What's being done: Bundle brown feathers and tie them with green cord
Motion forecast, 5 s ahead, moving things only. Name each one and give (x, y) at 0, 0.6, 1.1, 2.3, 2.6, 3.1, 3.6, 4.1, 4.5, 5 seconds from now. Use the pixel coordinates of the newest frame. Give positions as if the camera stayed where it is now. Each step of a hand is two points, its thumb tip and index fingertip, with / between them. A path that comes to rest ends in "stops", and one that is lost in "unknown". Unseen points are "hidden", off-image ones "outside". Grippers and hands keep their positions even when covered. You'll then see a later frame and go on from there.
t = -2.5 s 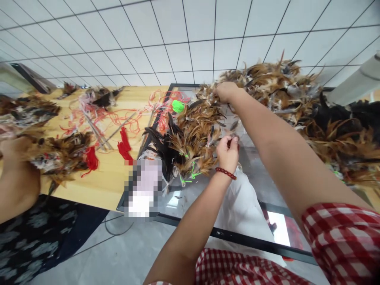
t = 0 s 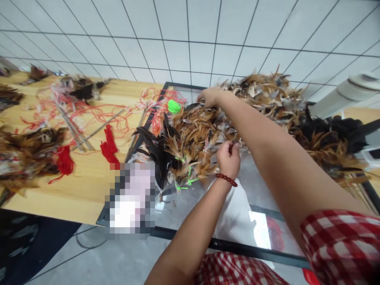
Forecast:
pile of loose brown feathers: (264, 99) (257, 106) (264, 107) stops
small bunch of brown feathers: (232, 147) (230, 143) (241, 149) (241, 151) (241, 152) (237, 149) (241, 149) (245, 152) (250, 159) (245, 153)
left hand: (239, 142)/(237, 148) (233, 139)/(232, 144) (242, 150)/(240, 145) (241, 156)/(242, 156) (236, 149)/(238, 152) (232, 143)/(232, 145) (237, 152)/(239, 153) (243, 151)/(243, 154) (256, 159)/(251, 163) (245, 154)/(248, 157)
right hand: (205, 104)/(198, 101) (257, 120)/(251, 115) (248, 139)/(243, 135) (244, 153)/(239, 152) (254, 150)/(248, 140) (244, 152)/(240, 151) (245, 152)/(240, 152) (253, 146)/(247, 144) (255, 159)/(246, 156) (237, 155)/(248, 132)

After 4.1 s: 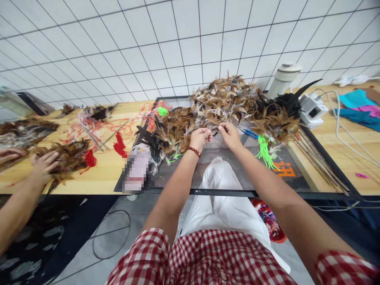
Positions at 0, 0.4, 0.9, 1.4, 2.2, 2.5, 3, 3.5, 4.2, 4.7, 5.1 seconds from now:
small bunch of brown feathers: (214, 131) (215, 133) (214, 132) (204, 130) (213, 129) (213, 129) (213, 130) (213, 131) (215, 132) (209, 130) (209, 129)
left hand: (212, 131)/(211, 132) (220, 133)/(217, 137) (214, 132)/(214, 133) (199, 125)/(201, 126) (212, 130)/(213, 130) (215, 131)/(214, 132) (213, 129)/(212, 131) (213, 130)/(212, 132) (214, 135)/(215, 137) (208, 123)/(206, 128) (206, 122)/(205, 128)
right hand: (218, 126)/(217, 127) (213, 130)/(214, 133) (209, 135)/(214, 118) (210, 134)/(211, 134) (212, 127)/(214, 129) (212, 127)/(214, 129) (222, 121)/(223, 124) (219, 133)/(218, 135) (215, 132)/(216, 133) (227, 123)/(224, 120) (220, 122)/(220, 125)

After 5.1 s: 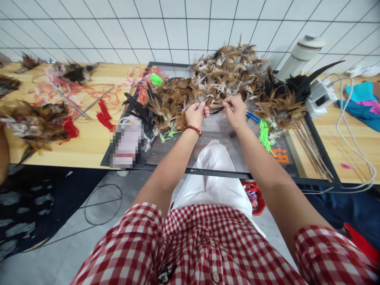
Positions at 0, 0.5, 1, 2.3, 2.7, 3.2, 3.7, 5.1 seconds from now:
small bunch of brown feathers: (209, 107) (218, 106) (216, 108) (217, 109) (210, 105) (212, 107) (216, 110) (203, 101)
left hand: (207, 98)/(205, 105) (222, 108)/(217, 113) (217, 105)/(215, 109) (220, 106)/(216, 110) (210, 97)/(207, 103) (211, 105)/(209, 107) (219, 110)/(215, 113) (206, 95)/(203, 102)
right hand: (222, 100)/(222, 104) (228, 95)/(228, 98) (211, 111)/(217, 114) (222, 98)/(222, 103) (219, 111)/(215, 110) (217, 108)/(215, 110) (218, 109)/(215, 111) (211, 114)/(209, 115)

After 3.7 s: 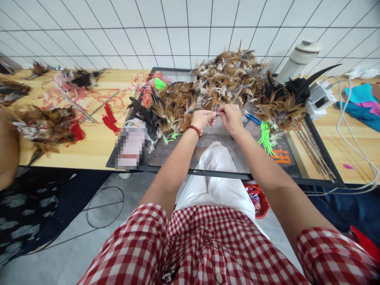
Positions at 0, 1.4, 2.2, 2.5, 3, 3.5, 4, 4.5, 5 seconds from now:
small bunch of brown feathers: (217, 112) (205, 104) (215, 109) (217, 111) (211, 96) (215, 109) (209, 105) (215, 108) (213, 108)
left hand: (220, 112)/(217, 115) (208, 98)/(205, 105) (217, 110)/(213, 114) (218, 115)/(218, 117) (214, 101)/(211, 105) (217, 111)/(214, 114) (211, 106)/(210, 110) (214, 108)/(212, 110) (214, 110)/(212, 112)
right hand: (219, 112)/(217, 113) (213, 116)/(211, 117) (219, 107)/(216, 111) (218, 109)/(216, 112) (233, 101)/(230, 105) (225, 103)/(222, 103) (216, 125)/(217, 124) (222, 102)/(225, 107) (214, 111)/(217, 109)

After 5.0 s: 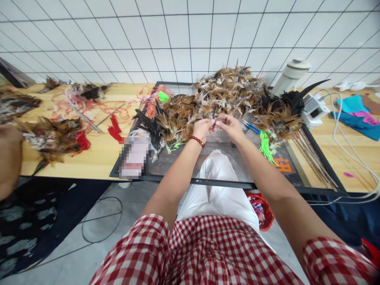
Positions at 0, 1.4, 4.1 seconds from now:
small bunch of brown feathers: (214, 118) (203, 116) (206, 120)
left hand: (215, 120)/(214, 122) (202, 113)/(202, 116) (213, 119)/(213, 121)

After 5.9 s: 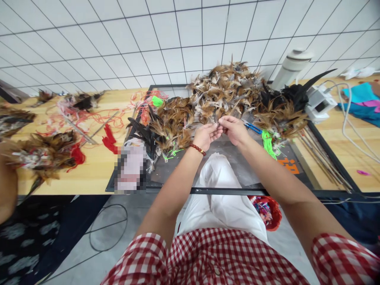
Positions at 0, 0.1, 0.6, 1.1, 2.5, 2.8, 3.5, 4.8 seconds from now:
left hand: (219, 124)/(219, 126) (220, 124)/(220, 126) (224, 126)/(220, 131) (226, 126)/(225, 131) (214, 124)/(214, 128) (213, 121)/(211, 127) (219, 126)/(219, 130) (222, 129)/(218, 134)
right hand: (216, 120)/(221, 121) (216, 121)/(220, 122) (219, 123)/(226, 128) (215, 121)/(225, 125) (223, 127)/(221, 127) (225, 129)/(221, 128) (220, 127)/(218, 128) (219, 126)/(217, 128)

